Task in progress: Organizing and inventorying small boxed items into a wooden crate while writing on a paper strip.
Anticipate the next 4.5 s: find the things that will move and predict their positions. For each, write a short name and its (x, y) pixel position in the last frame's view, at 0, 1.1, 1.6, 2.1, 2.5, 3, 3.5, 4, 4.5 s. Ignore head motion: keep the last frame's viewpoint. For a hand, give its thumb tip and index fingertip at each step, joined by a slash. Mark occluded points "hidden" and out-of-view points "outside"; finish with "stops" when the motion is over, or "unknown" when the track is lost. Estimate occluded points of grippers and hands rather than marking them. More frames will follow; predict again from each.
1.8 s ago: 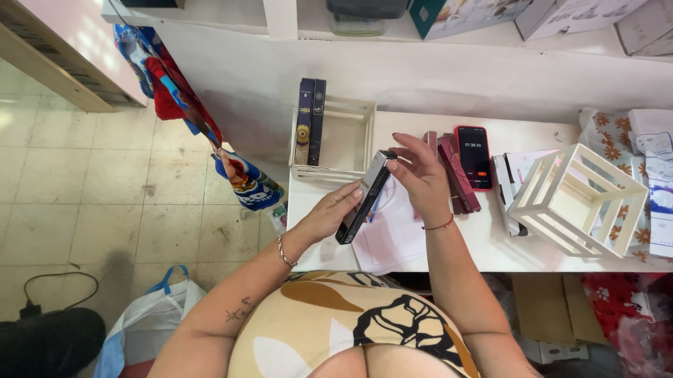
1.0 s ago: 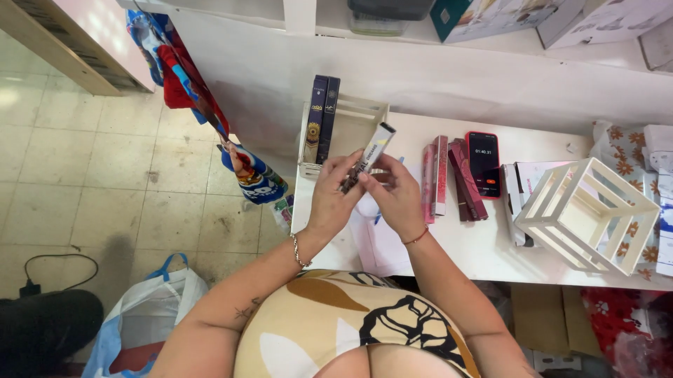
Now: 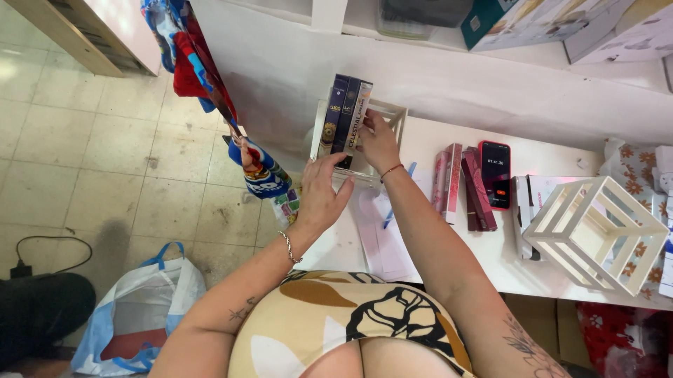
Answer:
reddish-pink and white incense box: (453, 183) (453, 183) (453, 183) (453, 183) (453, 183) (453, 183) (453, 183) (457, 190) (441, 197)
roll of white label paper strip: (374, 201) (405, 183) (402, 194) (404, 194) (398, 196) (405, 193) stops
left hand: (352, 178)/(346, 154) (399, 223)/(400, 217) (410, 220)/(409, 209) (410, 220)/(412, 212) (407, 219)/(412, 214) (428, 220)/(425, 212) (426, 225)/(433, 215) (420, 226)/(427, 215) (450, 222)/(434, 200)
right hand: (358, 125)/(366, 110) (416, 219)/(420, 214) (415, 228)/(422, 219) (416, 221)/(418, 213) (419, 217)/(420, 214) (430, 222)/(431, 215) (443, 225)/(444, 219) (457, 218)/(484, 201) (430, 241)/(477, 214)

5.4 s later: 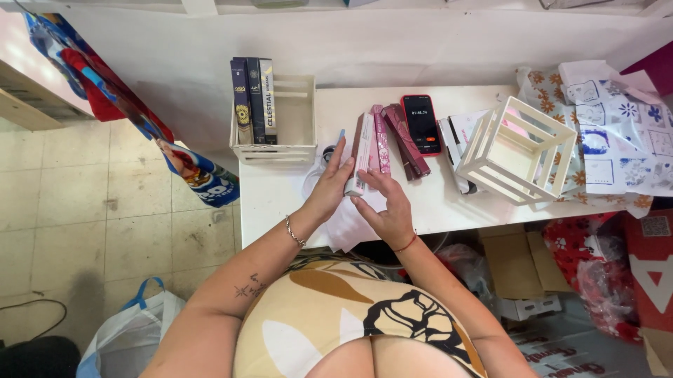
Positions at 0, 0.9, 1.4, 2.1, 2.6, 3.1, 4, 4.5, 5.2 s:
reddish-pink and white incense box: (360, 154) (392, 167) (388, 167) (391, 155) (365, 154) (355, 173) (356, 181) (354, 179) (348, 176)
small white sticker label: hidden (443, 114) (449, 102) (433, 130) (425, 145) (404, 157) (367, 149) stops
left hand: (351, 159)/(344, 136) (372, 181)/(378, 168) (375, 190)/(379, 170) (355, 165)/(352, 157) (350, 153)/(335, 137) (353, 155)/(353, 140) (354, 162)/(359, 151) (352, 161)/(356, 148) (347, 163)/(352, 148)
right hand: (352, 199)/(371, 170) (422, 143)/(447, 122) (410, 140)/(453, 111) (431, 143)/(451, 142) (409, 158)/(430, 150) (411, 157)/(412, 156) (364, 153)/(369, 150) (361, 151)/(366, 149) (358, 154)/(370, 151)

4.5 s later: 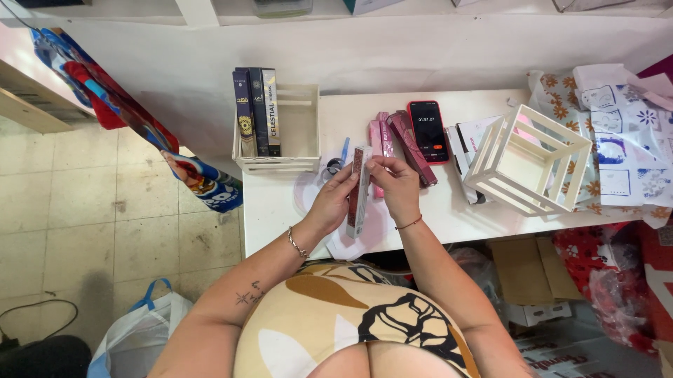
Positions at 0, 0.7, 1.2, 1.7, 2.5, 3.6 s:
reddish-pink and white incense box: (359, 191) (352, 190) (343, 179) (310, 133) (286, 106) (285, 109)
left hand: (357, 173)/(361, 159) (351, 177)/(357, 160) (342, 168)/(335, 148) (288, 164)/(281, 144) (268, 155)/(269, 140) (334, 191)/(330, 186)
right hand: (366, 163)/(371, 160) (363, 167)/(375, 163) (343, 194)/(354, 174) (308, 159)/(319, 134) (291, 126)/(297, 96) (334, 202)/(352, 190)

